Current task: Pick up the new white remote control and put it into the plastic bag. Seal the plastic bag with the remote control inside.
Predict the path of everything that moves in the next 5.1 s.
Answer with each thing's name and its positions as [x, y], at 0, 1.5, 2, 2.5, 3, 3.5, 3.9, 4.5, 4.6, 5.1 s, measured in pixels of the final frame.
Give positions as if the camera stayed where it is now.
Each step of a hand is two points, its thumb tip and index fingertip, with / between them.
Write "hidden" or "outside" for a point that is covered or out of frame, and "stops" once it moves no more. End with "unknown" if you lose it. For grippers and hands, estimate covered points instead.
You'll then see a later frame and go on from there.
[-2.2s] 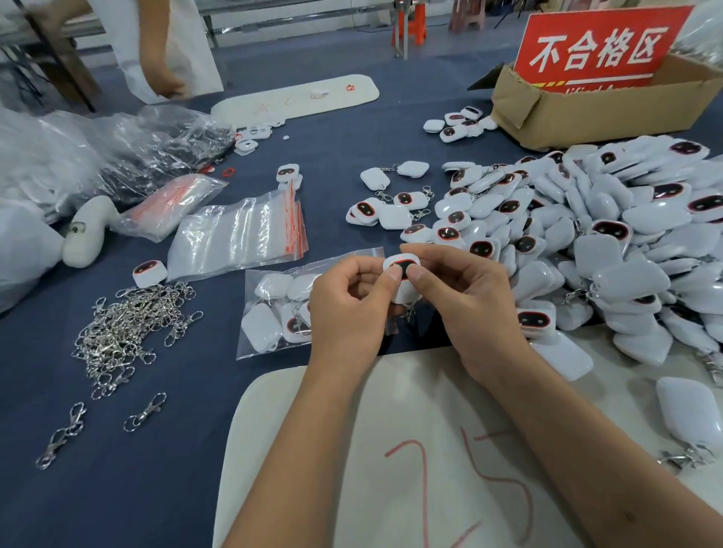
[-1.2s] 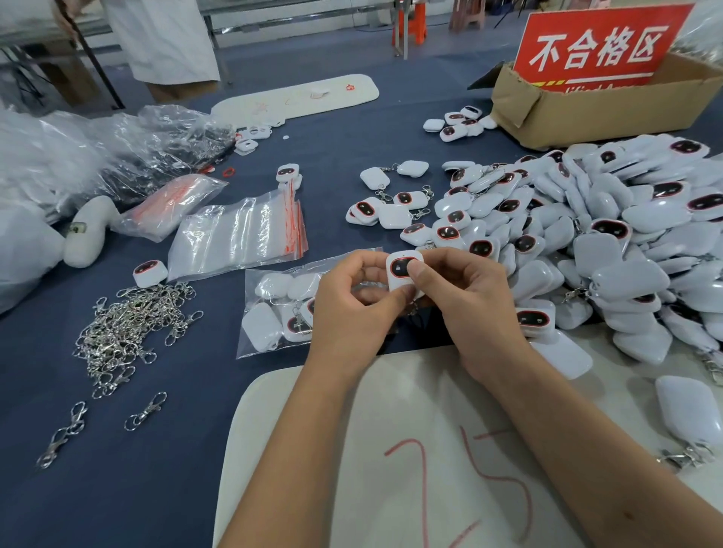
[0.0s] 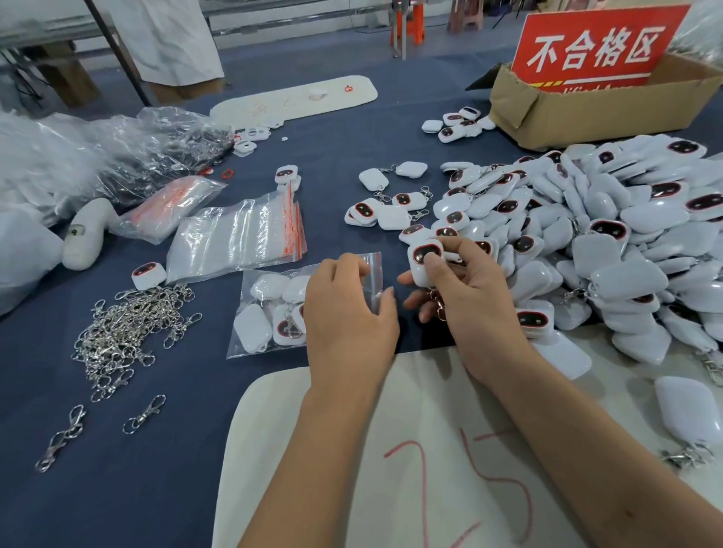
clear zip bag of white remotes: [288, 310] [295, 302] [321, 305] [308, 308] [304, 307] [288, 307] stops
white keychain remote: [446, 233] [446, 233] [446, 233] [438, 257] [429, 280] [417, 264] [400, 273] stops
left hand: [388, 289]/[370, 277] [378, 278]/[387, 283] [413, 304]/[421, 305] [400, 305]/[411, 302] [396, 306]/[409, 294] [398, 271]/[404, 272] [395, 264]/[399, 272] [393, 267]/[397, 279] stops
right hand: [432, 253]/[423, 252] [402, 321]/[387, 329] [440, 286]/[423, 241] [435, 295]/[420, 241] [436, 289]/[434, 278] [417, 268]/[423, 286] [409, 272]/[400, 262] [413, 267]/[404, 267] stops

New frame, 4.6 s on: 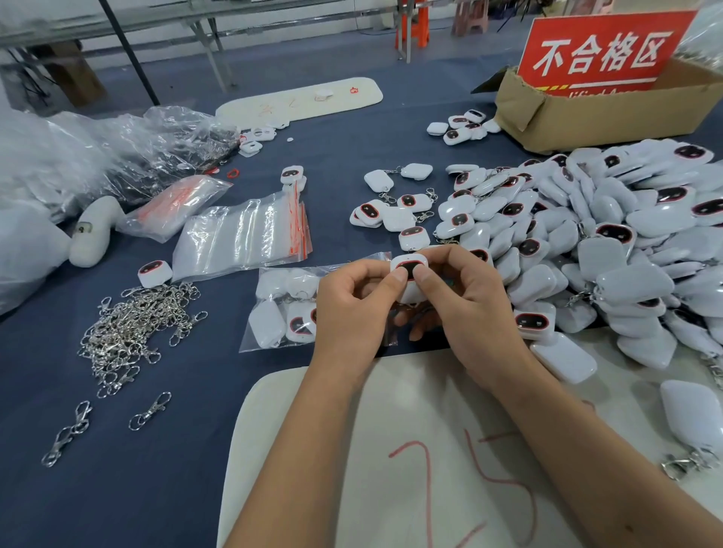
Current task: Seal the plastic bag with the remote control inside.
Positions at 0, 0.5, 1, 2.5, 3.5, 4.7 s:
white keychain remote: [409, 275] [408, 275] [414, 276] [431, 259] [422, 252] hidden
left hand: [396, 271]/[402, 282] [397, 270]/[401, 278] [411, 284]/[409, 278] [395, 276]/[387, 274] [378, 294]/[383, 308] [378, 265]/[379, 282]
right hand: [418, 267]/[410, 269] [417, 268]/[409, 270] [420, 270]/[414, 274] [431, 261]/[427, 247] [418, 260]/[419, 263] [393, 295]/[370, 296]

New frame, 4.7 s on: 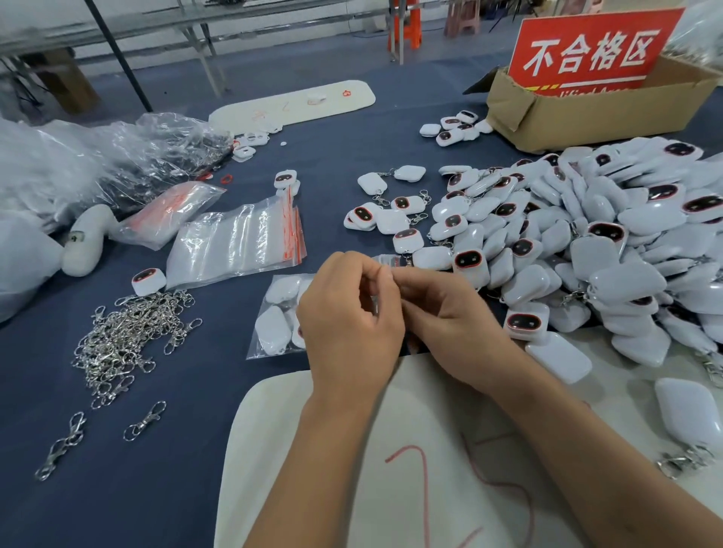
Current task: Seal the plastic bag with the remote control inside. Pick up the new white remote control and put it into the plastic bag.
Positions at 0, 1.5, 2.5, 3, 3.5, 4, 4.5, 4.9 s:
white keychain remote: [470, 267] [434, 292] [401, 279] [402, 280] [406, 281] [401, 279] [405, 272] [402, 265]
left hand: [371, 269]/[372, 286] [371, 278]/[378, 267] [392, 274]/[401, 278] [393, 275]/[401, 284] [398, 282]/[407, 277] [406, 288]/[408, 276] [410, 277]/[404, 267] [383, 289]/[347, 285]
right hand: [387, 299]/[363, 301] [430, 299]/[432, 270] [400, 283]/[396, 273] [410, 275]/[400, 275] [412, 274]/[408, 278] [412, 275]/[403, 274] [408, 281]/[399, 269] [416, 270]/[420, 263]

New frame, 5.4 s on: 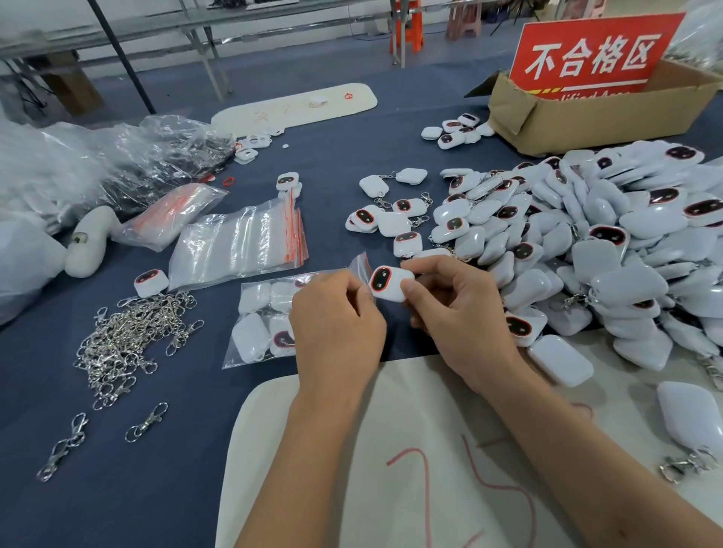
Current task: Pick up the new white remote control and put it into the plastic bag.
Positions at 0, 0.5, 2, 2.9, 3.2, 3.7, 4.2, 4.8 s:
white keychain remote: hidden hidden [419, 272] [402, 284] [409, 285] [407, 282] [401, 276] [407, 268]
left hand: [355, 289]/[364, 305] [379, 275]/[380, 294] [402, 270]/[407, 267] [392, 275]/[397, 273] [407, 288]/[410, 276] [412, 293]/[407, 276] [410, 284]/[400, 270] [378, 294]/[351, 276]
right hand: [409, 283]/[404, 274] [394, 293]/[399, 282] [410, 276]/[404, 263] [415, 275]/[402, 271] [415, 275]/[409, 274] [413, 274]/[408, 272] [413, 271]/[403, 261] [422, 271]/[418, 262]

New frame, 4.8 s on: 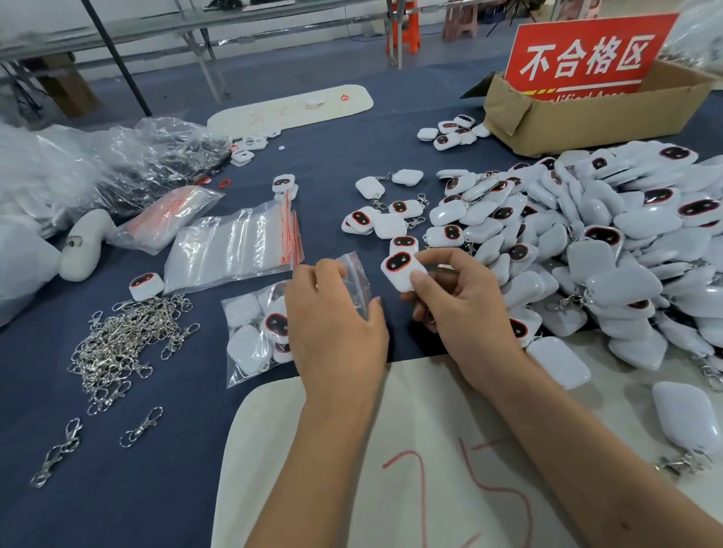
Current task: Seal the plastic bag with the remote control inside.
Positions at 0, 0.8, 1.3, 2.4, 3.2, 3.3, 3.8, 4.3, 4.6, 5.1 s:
clear zip bag of white remotes: [271, 323] [270, 323] [291, 324] [371, 310] [384, 288] [387, 287] [398, 355] [401, 366] [407, 375] [407, 376]
white keychain remote: [403, 270] [388, 291] hidden hidden hidden hidden hidden hidden hidden hidden
left hand: [374, 296]/[347, 278] [354, 282]/[362, 290] [374, 275]/[382, 281] [335, 277]/[346, 261] [359, 265]/[371, 269] [367, 261]/[384, 263] [358, 257]/[388, 273] [395, 311]/[383, 285] [393, 316]/[383, 284] [362, 300]/[340, 283]
right hand: [418, 273]/[414, 263] [404, 283]/[398, 278] [386, 294]/[379, 298] [424, 311]/[403, 309] [414, 223]/[414, 231] [397, 206]/[395, 221] [424, 245]/[425, 250] [430, 256]/[424, 283] [433, 254]/[425, 290] [425, 261]/[424, 293]

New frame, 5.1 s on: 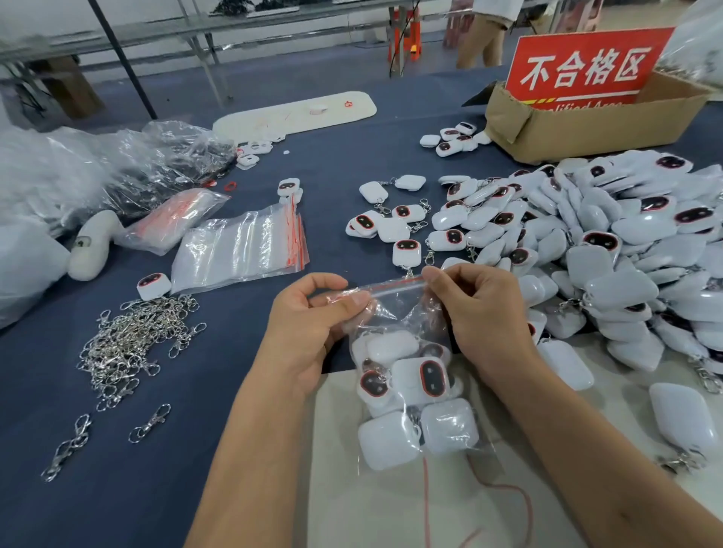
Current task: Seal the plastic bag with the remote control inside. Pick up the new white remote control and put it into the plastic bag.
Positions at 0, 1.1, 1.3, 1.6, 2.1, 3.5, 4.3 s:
clear zip bag of white remotes: [411, 375] [412, 378] [411, 378] [412, 378] [415, 366] [423, 354] [423, 353]
left hand: [367, 302]/[346, 284] [415, 294]/[410, 298] [414, 292]/[408, 298] [415, 290]/[407, 299] [402, 293]/[401, 294] [369, 286]/[372, 290] [367, 285]/[370, 285]
right hand: [429, 264]/[427, 295] [412, 278]/[420, 293] [414, 275]/[419, 291] [420, 272]/[419, 287] [432, 263]/[430, 278] [425, 268]/[422, 276] [425, 271]/[423, 281]

